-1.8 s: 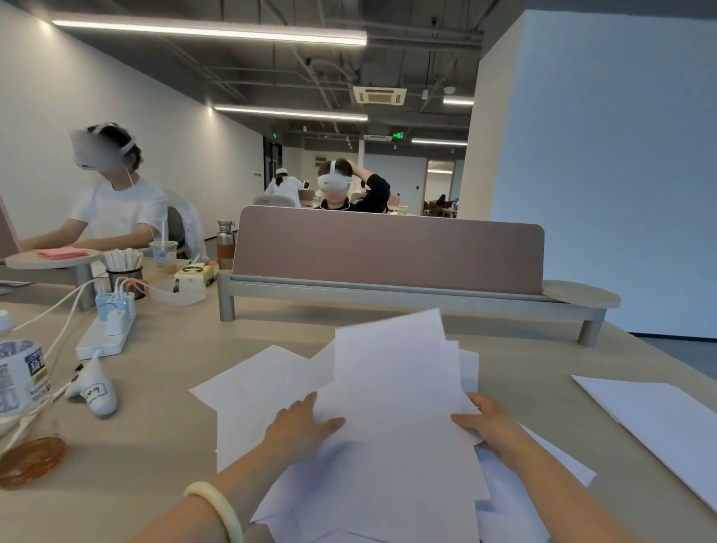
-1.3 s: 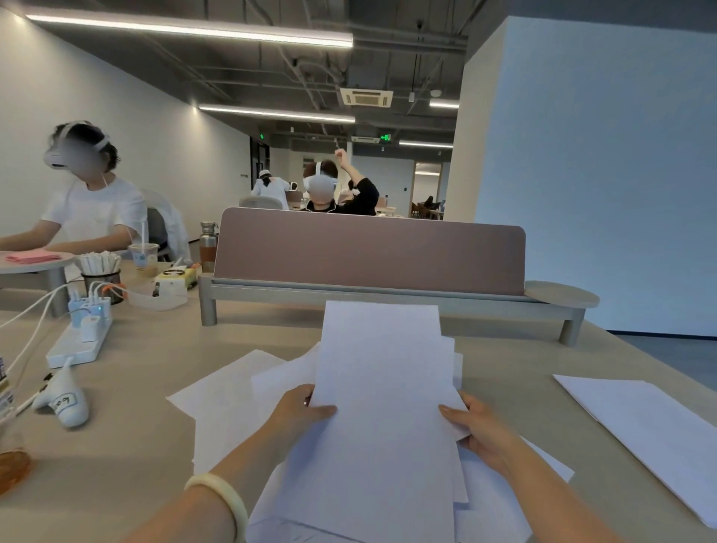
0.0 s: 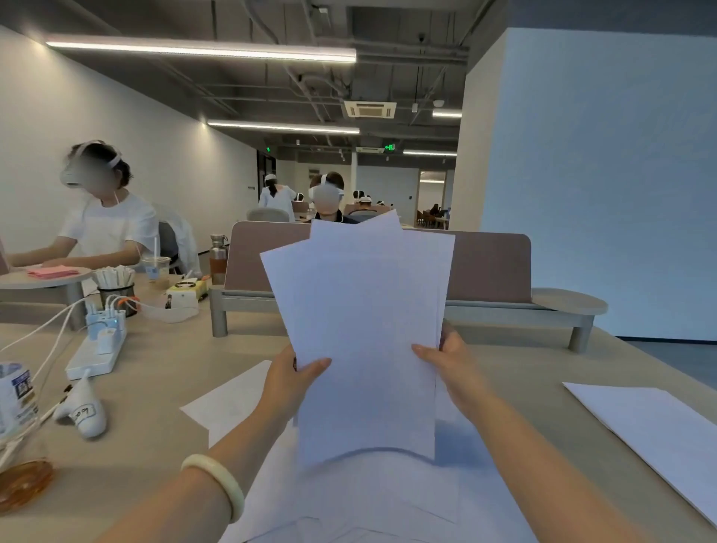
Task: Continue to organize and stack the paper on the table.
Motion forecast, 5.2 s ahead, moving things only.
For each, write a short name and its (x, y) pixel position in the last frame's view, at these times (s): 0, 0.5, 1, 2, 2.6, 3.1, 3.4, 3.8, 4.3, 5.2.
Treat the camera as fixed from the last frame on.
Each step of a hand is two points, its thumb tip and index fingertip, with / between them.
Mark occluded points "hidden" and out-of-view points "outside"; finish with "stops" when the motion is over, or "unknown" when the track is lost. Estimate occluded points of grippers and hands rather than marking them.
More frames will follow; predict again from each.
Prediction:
bunch of white paper sheets: (367, 341) (377, 346) (368, 349) (364, 348) (436, 336) (622, 410) (686, 450) (682, 459) (668, 461) (654, 430)
left hand: (329, 357)/(322, 344) (323, 352)/(322, 334) (318, 363)/(315, 349) (314, 397)/(309, 387) (394, 385)/(402, 385) (601, 430)/(582, 394) (679, 467)/(651, 428) (690, 471)/(661, 433) (699, 478)/(633, 432) (591, 412)/(544, 373)
right hand: (408, 347)/(414, 324) (415, 348)/(423, 343) (408, 369)/(413, 358) (407, 418)/(406, 398) (519, 412)/(510, 393) outside outside outside outside (694, 433)/(710, 404)

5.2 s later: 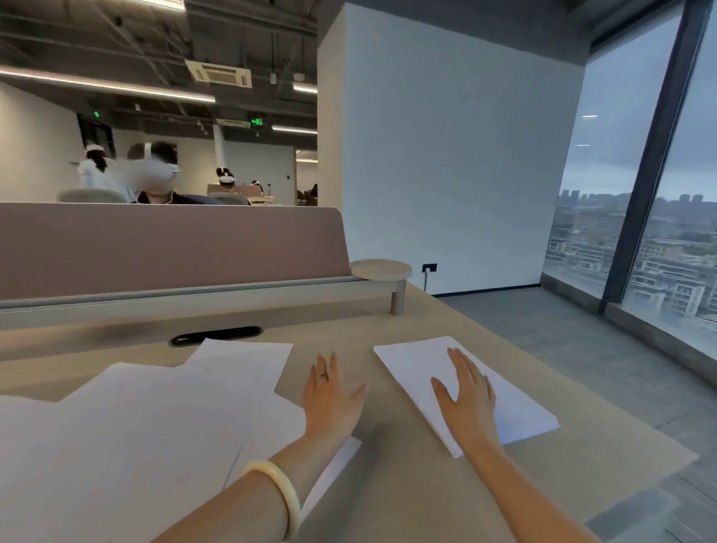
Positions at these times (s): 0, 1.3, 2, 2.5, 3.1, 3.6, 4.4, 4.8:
bunch of white paper sheets: hidden (100, 482) (122, 464) (92, 477) (79, 425) (73, 421) (87, 402) (94, 404)
left hand: (363, 377)/(329, 346) outside (6, 498)/outside outside outside outside outside outside
right hand: (437, 376)/(451, 347) (185, 451)/(233, 403) (219, 408)/(270, 395) (186, 453)/(188, 446) (214, 443)/(197, 405) (195, 397)/(196, 374) (175, 391)/(200, 365) (185, 406)/(205, 378)

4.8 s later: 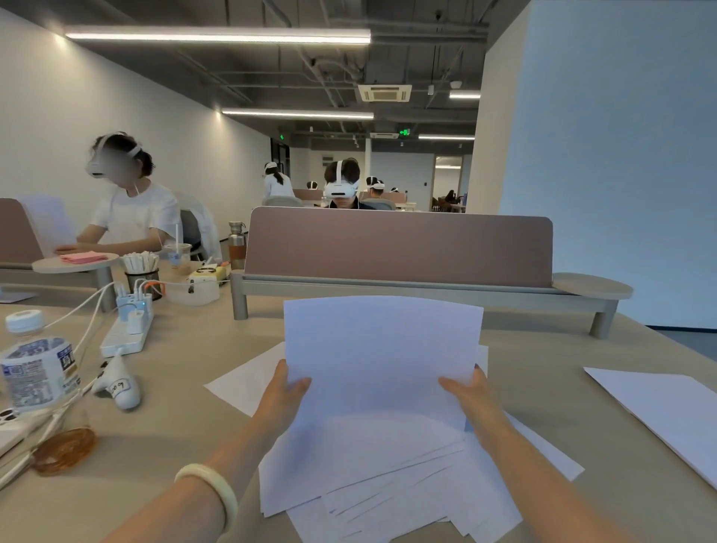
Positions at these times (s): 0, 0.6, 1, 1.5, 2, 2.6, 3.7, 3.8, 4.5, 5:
bunch of white paper sheets: (381, 360) (358, 418) (362, 414) (365, 420) (387, 407) (403, 364) (390, 353) (390, 356) (398, 332) (397, 331)
left hand: (311, 373)/(308, 356) (281, 422)/(274, 411) (286, 413)/(281, 415) (278, 418)/(271, 409) (310, 420)/(289, 400) (325, 375)/(291, 354) (311, 365)/(308, 346) (314, 367)/(307, 353) (322, 272)/(325, 272) (352, 313)/(298, 267)
right hand: (440, 379)/(448, 360) (423, 409)/(434, 397) (419, 414)/(435, 414) (432, 428)/(429, 418) (462, 418)/(452, 410) (471, 380)/(468, 371) (456, 365)/(463, 348) (451, 368)/(462, 352) (445, 302)/(475, 248) (440, 321)/(443, 326)

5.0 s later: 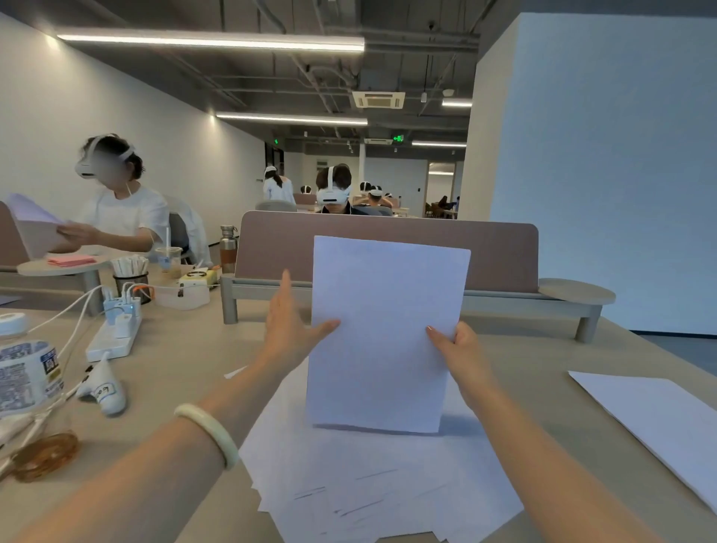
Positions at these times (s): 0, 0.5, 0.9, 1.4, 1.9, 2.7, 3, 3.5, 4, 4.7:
bunch of white paper sheets: (383, 335) (382, 338) (383, 338) (408, 329) (564, 367) (698, 436) (696, 444) (689, 445) (676, 430) (676, 430)
left hand: (339, 317)/(286, 271) (318, 352)/(326, 346) (321, 373)/(329, 369) (350, 359)/(361, 357) (512, 379)/(524, 370) (650, 429)/(633, 397) (656, 433)/(640, 408) (677, 448)/(633, 414) (652, 417)/(605, 380) (352, 400)/(317, 369)
right hand: (425, 326)/(428, 330) (426, 335)/(431, 337) (427, 378)/(428, 365) (471, 395)/(465, 385) (673, 424)/(663, 410) outside outside outside outside (449, 414)/(469, 395)

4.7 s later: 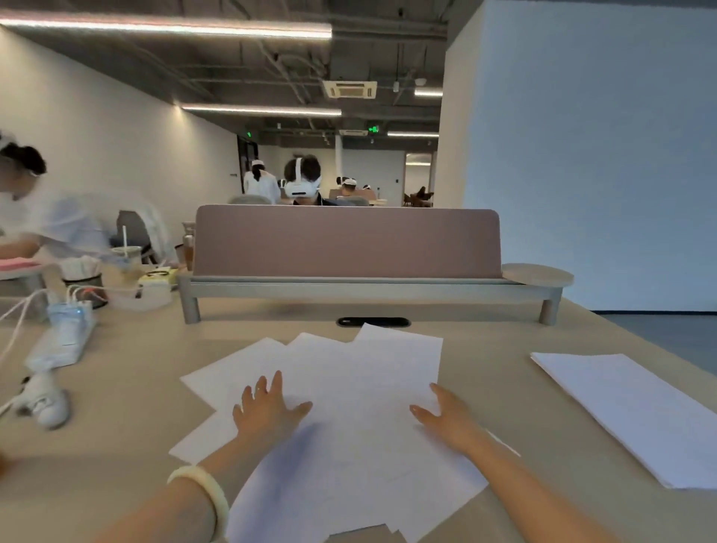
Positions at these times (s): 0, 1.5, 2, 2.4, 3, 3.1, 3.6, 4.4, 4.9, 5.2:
bunch of white paper sheets: (358, 431) (324, 375) (333, 337) (337, 335) (334, 327) (335, 323) (471, 317) (657, 402) (645, 419) (642, 421)
left hand: (310, 396)/(276, 366) (280, 376)/(272, 363) (281, 349)/(270, 332) (277, 349)/(275, 330) (279, 401)/(284, 397) (282, 393)/(291, 393) (417, 383)/(432, 384) (637, 430)/(621, 391) (651, 443)/(618, 399) (649, 437)/(604, 399)
right hand: (409, 404)/(431, 383) (364, 394)/(363, 370) (372, 350)/(384, 331) (376, 346)/(385, 333) (379, 407)/(376, 393) (386, 399)/(381, 388) (551, 392)/(537, 378) outside outside outside

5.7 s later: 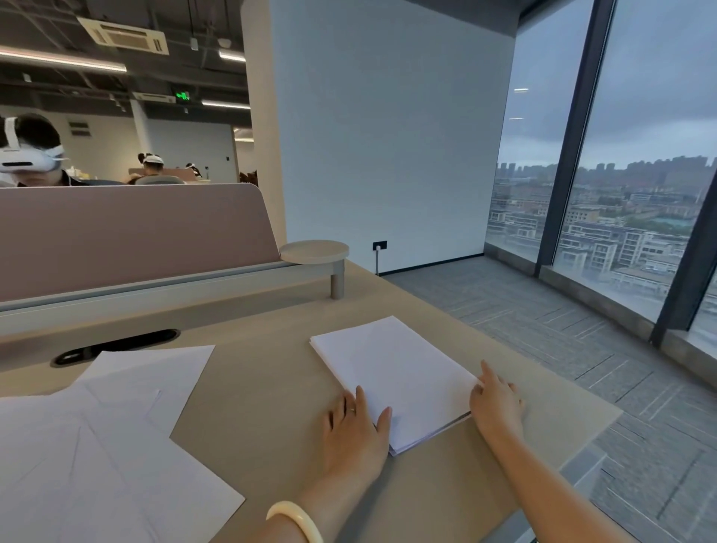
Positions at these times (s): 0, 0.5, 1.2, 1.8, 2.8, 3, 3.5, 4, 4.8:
bunch of white paper sheets: (397, 378) (384, 365) stops
bunch of white paper sheets: (73, 461) (73, 461) (73, 461) (47, 541) (66, 525) (68, 518) (40, 532) outside outside
left hand: (384, 403)/(355, 379) (342, 382)/(311, 350) outside outside outside outside outside outside outside
right hand: (485, 385)/(489, 360) (432, 376)/(449, 346) (111, 485)/(173, 425) (61, 497)/(139, 432) (82, 516)/(139, 450) (94, 511)/(151, 431) outside/(30, 490) (29, 520)/(91, 456) outside/(81, 441)

